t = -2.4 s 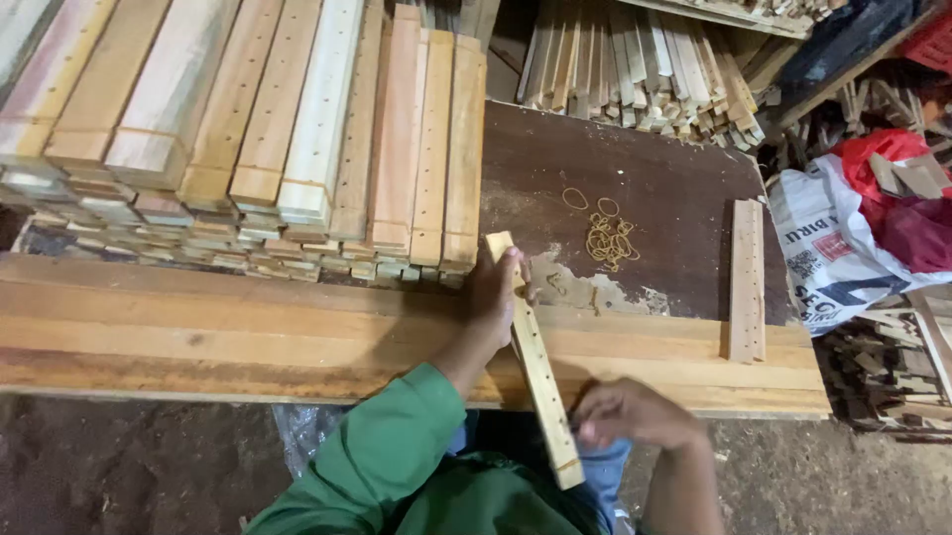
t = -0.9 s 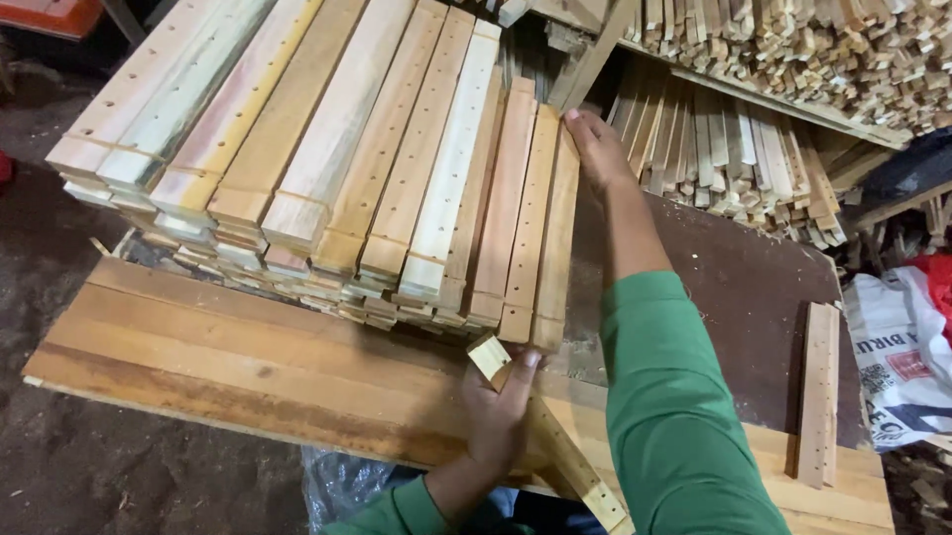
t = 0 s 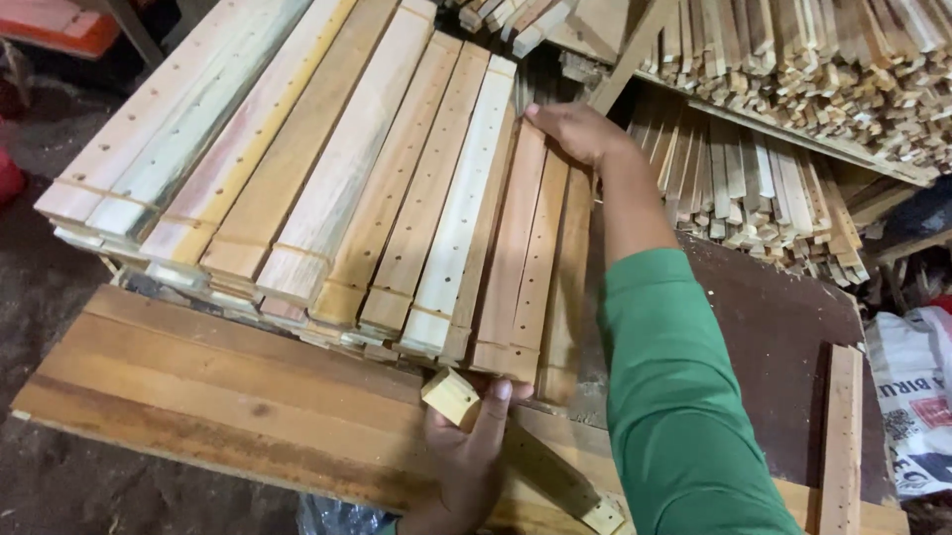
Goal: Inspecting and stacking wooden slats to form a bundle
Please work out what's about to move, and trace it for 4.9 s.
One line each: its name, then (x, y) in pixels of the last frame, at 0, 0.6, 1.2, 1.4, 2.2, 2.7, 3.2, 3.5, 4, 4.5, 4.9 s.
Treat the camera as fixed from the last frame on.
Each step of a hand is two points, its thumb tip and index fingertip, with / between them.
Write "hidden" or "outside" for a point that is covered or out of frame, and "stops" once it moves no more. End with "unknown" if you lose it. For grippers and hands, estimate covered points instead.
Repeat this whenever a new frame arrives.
yellow drilled slat bundle: (524, 453) (525, 490) (534, 502) (542, 502) (515, 478) (503, 475) (524, 465) (493, 471) (501, 489) (572, 518) (636, 499)
left hand: (504, 381)/(495, 383) (470, 412)/(462, 411) (492, 420)/(464, 385) (505, 421)/(504, 388) (483, 406)/(471, 432) (483, 411)/(470, 432) (508, 430)/(496, 412) (453, 404)/(434, 434) (465, 413)/(455, 407) (579, 453)/(567, 510) (643, 379)/(669, 404)
right hand: (524, 106)/(525, 117) (621, 186)/(655, 198) (602, 218)/(568, 212) (623, 166)/(588, 154) (599, 116)/(543, 132) (598, 127)/(540, 150) (596, 128)/(538, 152) (611, 98)/(564, 144) (652, 102)/(585, 118) outside/(574, 498) (600, 505)/(600, 511)

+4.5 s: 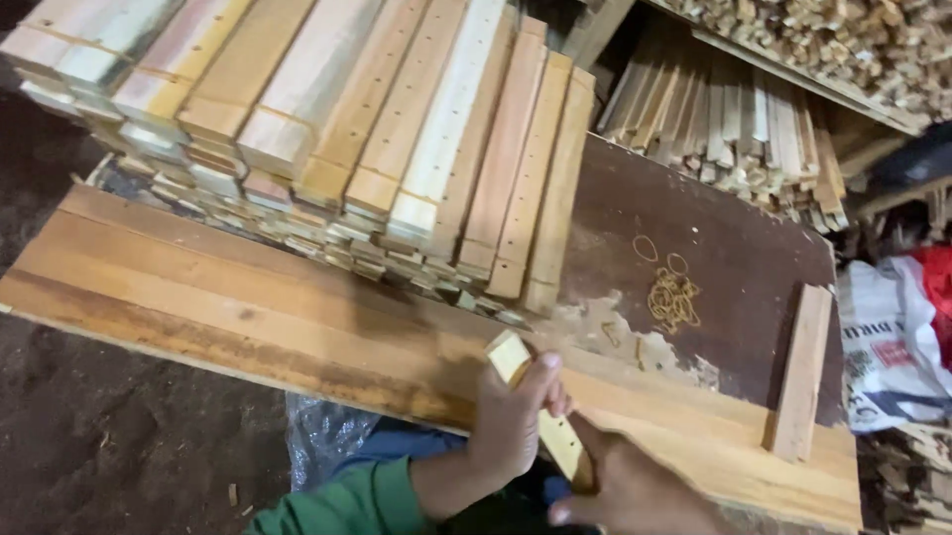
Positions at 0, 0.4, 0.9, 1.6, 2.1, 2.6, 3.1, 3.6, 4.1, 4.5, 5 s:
yellow drilled slat bundle: (547, 419) (608, 403) (572, 399) (570, 396) (567, 400) (563, 400) (558, 395) (573, 373) (575, 358) stops
left hand: (558, 355)/(544, 405) (623, 289)/(646, 318) (597, 271)/(607, 299) (607, 311)/(597, 310) (610, 302)/(595, 315) (587, 287)/(594, 305) (579, 284)/(587, 303) (612, 294)/(610, 315) (585, 268)/(591, 292) (590, 269)/(602, 293) (582, 264)/(599, 295)
right hand: (548, 518)/(550, 409) (574, 411)/(574, 417) (639, 258)/(655, 261) (621, 291)/(613, 298) (656, 287)/(638, 259) (601, 281)/(594, 271) (590, 277)/(584, 264) (623, 294)/(621, 278) (568, 500)/(593, 396) (553, 483)/(554, 420) (556, 516)/(568, 406)

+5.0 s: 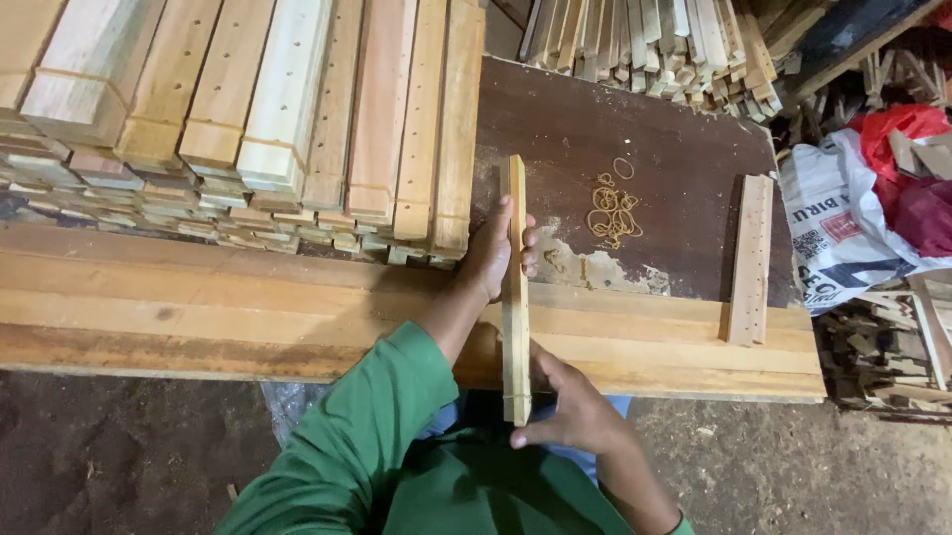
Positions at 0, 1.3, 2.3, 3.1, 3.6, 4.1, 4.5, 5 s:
yellow drilled slat bundle: (516, 291) (510, 323) (517, 320) (524, 317) (526, 311) (530, 312) (560, 220) (424, 98)
left hand: (504, 193)/(530, 222) (550, 222)/(561, 254) (548, 223)/(567, 253) (577, 252)/(571, 290) (563, 239)/(561, 265) (558, 245)/(559, 274) (539, 395)/(546, 352) (410, 246)/(425, 265)
right hand: (509, 439)/(511, 336) (564, 185)/(559, 223) (609, 212)/(601, 200) (580, 183)/(580, 178) (568, 183)/(565, 193) (557, 235)/(549, 256) (585, 107)/(577, 132) outside/(487, 7)

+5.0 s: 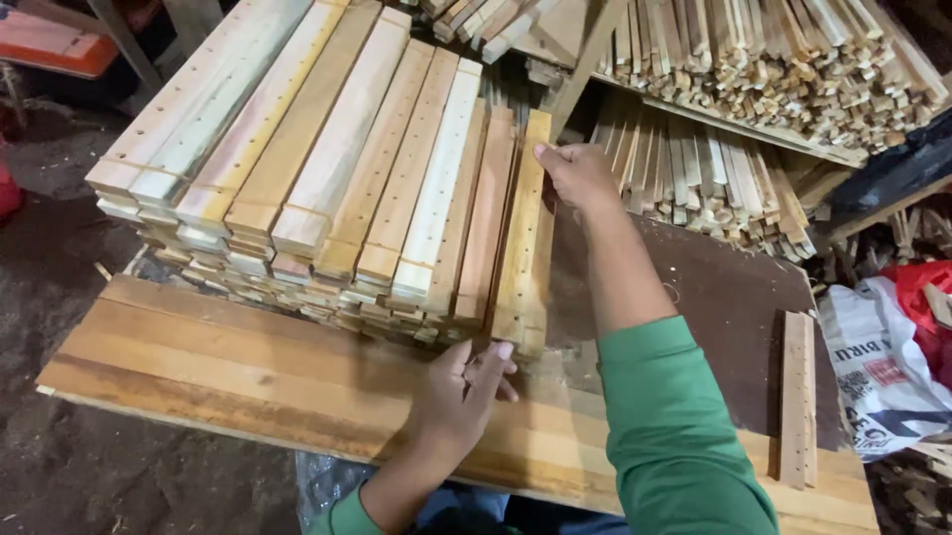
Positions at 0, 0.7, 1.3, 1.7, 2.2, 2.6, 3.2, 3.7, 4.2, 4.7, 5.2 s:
yellow drilled slat bundle: (524, 230) (510, 226) (489, 235) stops
white drilled slat bundle: (439, 175) (439, 175) (439, 175) (447, 177) (551, 217) (542, 228) (542, 253) stops
pale pink-grey slat bundle: (345, 131) (345, 131) (345, 131) (345, 131) (345, 131) (345, 131) (345, 131) (341, 130) (413, 151) (469, 213) (468, 206)
left hand: (505, 348)/(509, 363) (506, 343)/(492, 339) (365, 353)/(270, 280) (435, 329)/(352, 266) (571, 377)/(512, 311) (568, 346)/(509, 311) (569, 351)/(527, 302) (441, 317)/(340, 286) (432, 331)/(352, 298) (472, 325)/(391, 292) (469, 319)/(400, 288)
right hand: (535, 149)/(578, 170) (500, 120)/(511, 98) (445, 118)/(463, 133) (458, 138)/(462, 147) (556, 182)/(561, 192) (549, 170)/(560, 165) (527, 126)/(533, 106) (344, 40)/(410, 62) (434, 58)/(441, 64) (475, 150)/(498, 159) (458, 54)/(469, 65)

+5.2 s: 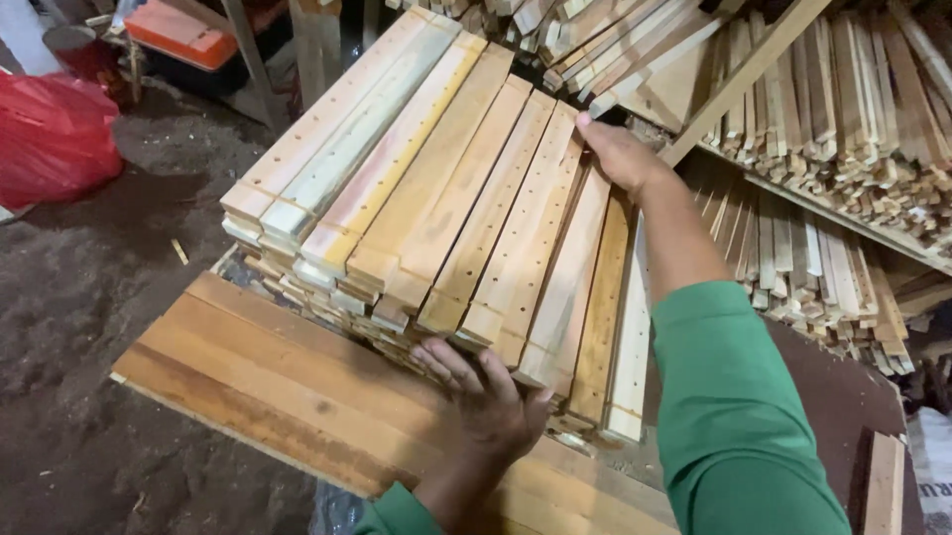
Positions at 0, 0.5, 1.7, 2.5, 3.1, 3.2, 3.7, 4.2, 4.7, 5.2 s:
light tan drilled slat bundle: (522, 223) (522, 223) (522, 223) (518, 252) (611, 280) (601, 288) (595, 291) (604, 217) stops
left hand: (547, 395)/(482, 350) (565, 487)/(520, 410) (585, 420)/(517, 372) (562, 437)/(499, 377) (632, 512)/(589, 436) (628, 505)/(581, 435) (617, 489)/(574, 419) (569, 438)/(508, 384) (516, 373)/(440, 322) (605, 413)/(536, 360)
right hand: (580, 113)/(579, 121) (577, 178)/(604, 159) (584, 164)/(593, 136) (544, 119)/(558, 132) (638, 170)/(647, 159) (614, 167)/(626, 185) (602, 164)/(619, 161) (608, 248)/(635, 209) (626, 275)/(629, 242) (436, 225)/(498, 191)

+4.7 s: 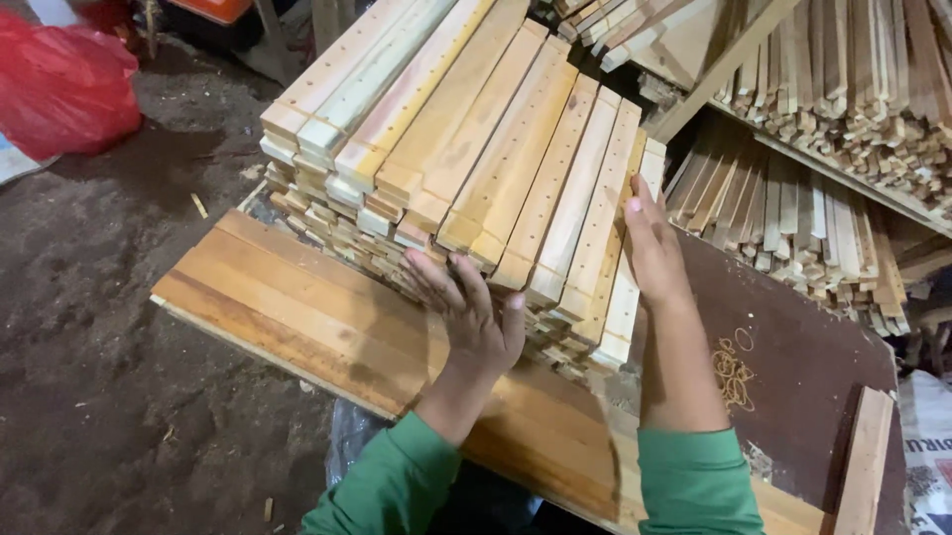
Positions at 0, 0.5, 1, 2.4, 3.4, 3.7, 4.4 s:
golden drilled slat bundle: (522, 166) (522, 166) (518, 177) (635, 206) (638, 164) stops
left hand: (527, 299)/(459, 249) (609, 341)/(547, 283) (583, 336)/(489, 276) (615, 358)/(580, 300) (492, 288)/(422, 231) (492, 292)/(411, 243) (490, 292)/(416, 243)
right hand: (634, 204)/(638, 180) (459, 150)/(516, 125) (502, 132)/(496, 100) (599, 231)/(628, 204) (396, 67)/(466, 37) (456, 78)/(492, 28) (410, 171)/(389, 144)

